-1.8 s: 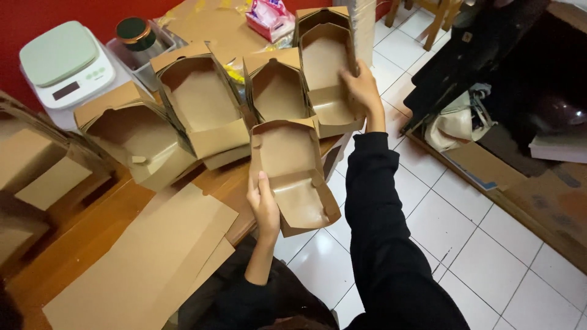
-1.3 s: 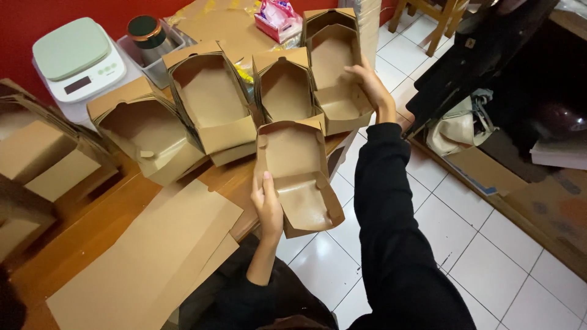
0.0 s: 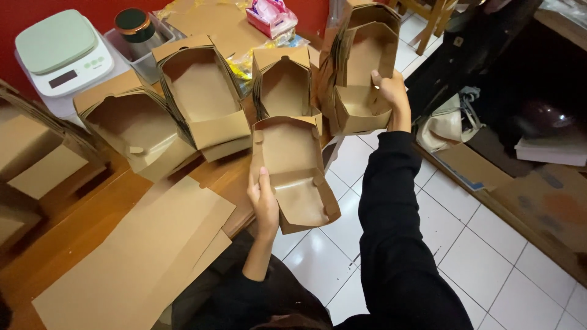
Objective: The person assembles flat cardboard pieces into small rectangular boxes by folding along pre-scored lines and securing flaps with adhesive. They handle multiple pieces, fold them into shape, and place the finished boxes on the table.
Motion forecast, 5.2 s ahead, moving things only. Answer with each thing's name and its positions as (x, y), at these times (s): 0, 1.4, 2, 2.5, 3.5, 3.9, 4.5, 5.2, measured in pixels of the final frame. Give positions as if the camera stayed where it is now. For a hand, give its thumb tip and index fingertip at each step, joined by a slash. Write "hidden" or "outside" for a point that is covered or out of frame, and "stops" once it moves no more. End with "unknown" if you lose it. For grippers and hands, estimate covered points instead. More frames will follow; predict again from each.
open cardboard clamshell box: (293, 174) outside outside (101, 290) (98, 284) (98, 297) (85, 294) (82, 281)
stack of nested cardboard boxes: (364, 72) (90, 243) (41, 250) outside outside (4, 236) (14, 222) (10, 219)
left hand: (263, 171)/(262, 160) outside outside outside (6, 285)/outside (19, 277)/outside outside outside
right hand: (371, 72)/(374, 67) (103, 228)/(101, 206) (48, 263)/(26, 234) (81, 249)/(61, 227) (105, 238)/(103, 236) (98, 253)/(95, 247) (94, 247)/(48, 216) (86, 216)/(58, 217)

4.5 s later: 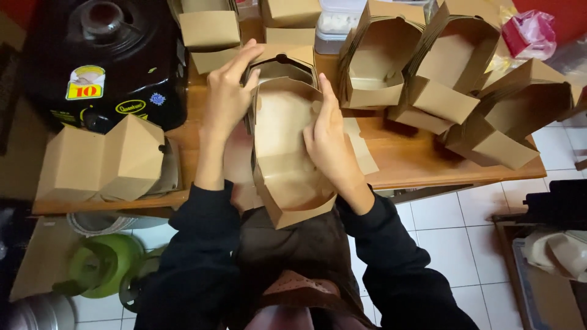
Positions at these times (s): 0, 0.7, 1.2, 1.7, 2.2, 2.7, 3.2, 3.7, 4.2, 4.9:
open cardboard clamshell box: (289, 151) (290, 140) (290, 131) (298, 125) (301, 122) (303, 126) (303, 123) (293, 125) (298, 118) (298, 122)
stack of nested cardboard boxes: (283, 66) (285, 62) (285, 57) (291, 103) stops
left hand: (258, 73)/(262, 47) (257, 66)/(263, 47) (235, 59)/(251, 38) (260, 126)/(250, 108) (266, 151)/(277, 142) (273, 148)/(267, 151) (273, 147)/(270, 139) (273, 89)/(242, 25) (266, 72)/(257, 37) (258, 90)/(259, 45)
right hand: (317, 124)/(322, 79) (332, 97)/(320, 84) (319, 74)/(310, 75) (325, 85)/(323, 38) (329, 87)/(314, 42) (328, 83)/(311, 40) (336, 83)/(316, 41) (327, 88)/(324, 38) (332, 90)/(324, 42) (315, 78)/(325, 90)

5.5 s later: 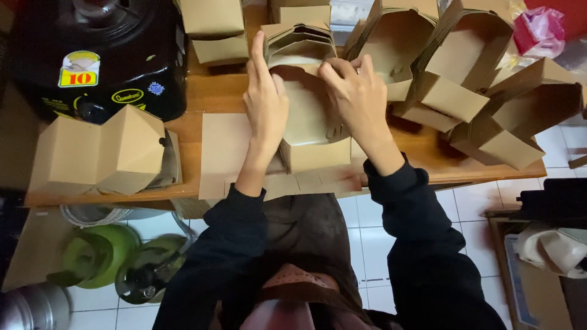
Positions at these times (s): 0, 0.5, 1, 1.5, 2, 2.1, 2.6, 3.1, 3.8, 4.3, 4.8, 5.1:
open cardboard clamshell box: (308, 117) (307, 111) (307, 103) (306, 104) (303, 102) (303, 103) (301, 111) (298, 124) (333, 138) (337, 136) (315, 132) (315, 137)
stack of nested cardboard boxes: (305, 97) (304, 96) (305, 96) (304, 96) (301, 95) (301, 95) (298, 102) (295, 114) (329, 120) (336, 123) (315, 120) (315, 123)
left hand: (268, 78)/(261, 35) (266, 76)/(261, 43) (261, 60)/(267, 29) (286, 78)/(249, 40) (291, 131)/(270, 116) (291, 132)/(271, 116) (291, 146)/(271, 124) (292, 168)/(269, 138) (340, 214)/(295, 154) (339, 183)/(300, 141) (265, 76)/(286, 68) (266, 87)/(280, 82)
right hand: (329, 65)/(331, 74) (328, 59)/(331, 53) (334, 52)/(335, 35) (319, 67)/(339, 29) (339, 126)/(339, 121) (338, 126)/(339, 123) (333, 130)/(343, 123) (335, 150)/(332, 139) (375, 179)/(365, 152) (375, 167)/(355, 152) (349, 168)/(352, 147) (329, 172)/(339, 154)

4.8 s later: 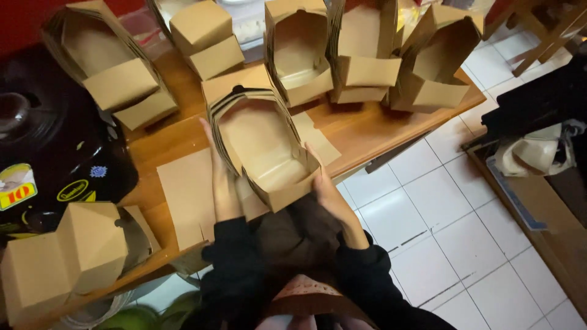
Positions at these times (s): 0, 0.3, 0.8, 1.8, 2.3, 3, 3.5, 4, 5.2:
open cardboard clamshell box: (266, 148) (267, 153) (278, 146) (291, 140) (273, 155) (261, 149) (252, 143) (377, 161) (546, 45)
stack of nested cardboard boxes: (260, 138) (262, 141) (271, 143) (277, 137) (263, 148) (255, 143) (244, 139) (355, 144) (530, 51)
left hand: (196, 118)/(216, 100) (199, 129)/(214, 117) (213, 137)/(198, 118) (243, 173)/(199, 123) (199, 139)/(193, 120) (224, 129)/(199, 103) (207, 142)/(163, 123) (323, 153)/(262, 126) (514, 16)/outside
right hand: (307, 169)/(305, 147) (292, 180)/(298, 158) (320, 158)/(307, 156) (337, 145)/(315, 143) (312, 156)/(307, 157) (304, 153)/(299, 159) (319, 179)/(321, 144) (413, 220)/(447, 162) (550, 97)/(560, 101)

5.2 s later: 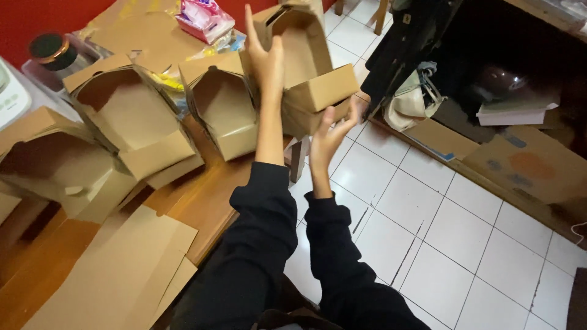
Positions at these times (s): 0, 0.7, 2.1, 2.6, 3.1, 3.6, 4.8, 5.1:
open cardboard clamshell box: (307, 62) (299, 66) (292, 96) (292, 96) hidden hidden hidden hidden
stack of nested cardboard boxes: (303, 69) (296, 68) (298, 93) stops
flat cardboard box blank: (115, 280) (115, 280) (115, 280) (115, 280) (133, 276) (113, 307) (104, 308) (101, 319)
left hand: (273, 42)/(244, 5) (272, 39)/(265, 12) (272, 160)/(257, 130) (143, 267)/(93, 261) outside outside outside outside
right hand: (334, 109)/(352, 102) (313, 116)/(337, 105) (317, 149)/(346, 117) (202, 243)/(215, 189) (124, 287)/(122, 266) (134, 325)/(117, 300) outside/(89, 308) (170, 311)/(153, 278)

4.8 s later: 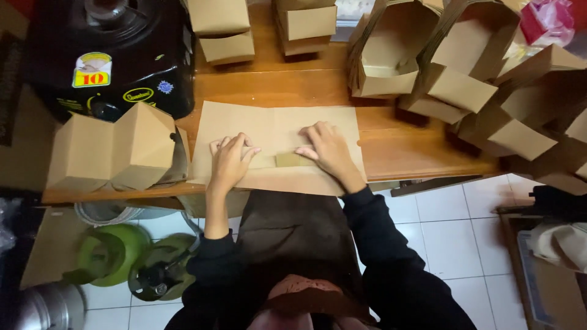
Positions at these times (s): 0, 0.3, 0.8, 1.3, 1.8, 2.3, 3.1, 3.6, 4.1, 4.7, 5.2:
flat cardboard box blank: (277, 142) (280, 147) (281, 145) (282, 143) (284, 165) (299, 159) (279, 126) (285, 132) (289, 138) (288, 129) (291, 130)
left hand: (257, 153)/(249, 147) (248, 203)/(234, 161) (227, 176)/(226, 168) (238, 172)/(233, 165) (304, 250)/(295, 227) (234, 229)/(266, 185) (302, 175)/(297, 172) (310, 182)/(307, 179) (300, 177)/(303, 173) (312, 139)/(301, 132) (315, 167)/(320, 155)
right hand: (296, 151)/(303, 135) (343, 189)/(353, 159) (355, 161)/(359, 164) (370, 143)/(382, 138) (329, 180)/(328, 174) (338, 141)/(329, 136) (323, 202)/(328, 176) (331, 190)/(337, 180) (348, 171)/(344, 169) (351, 153)/(356, 154) (345, 171)/(351, 157)

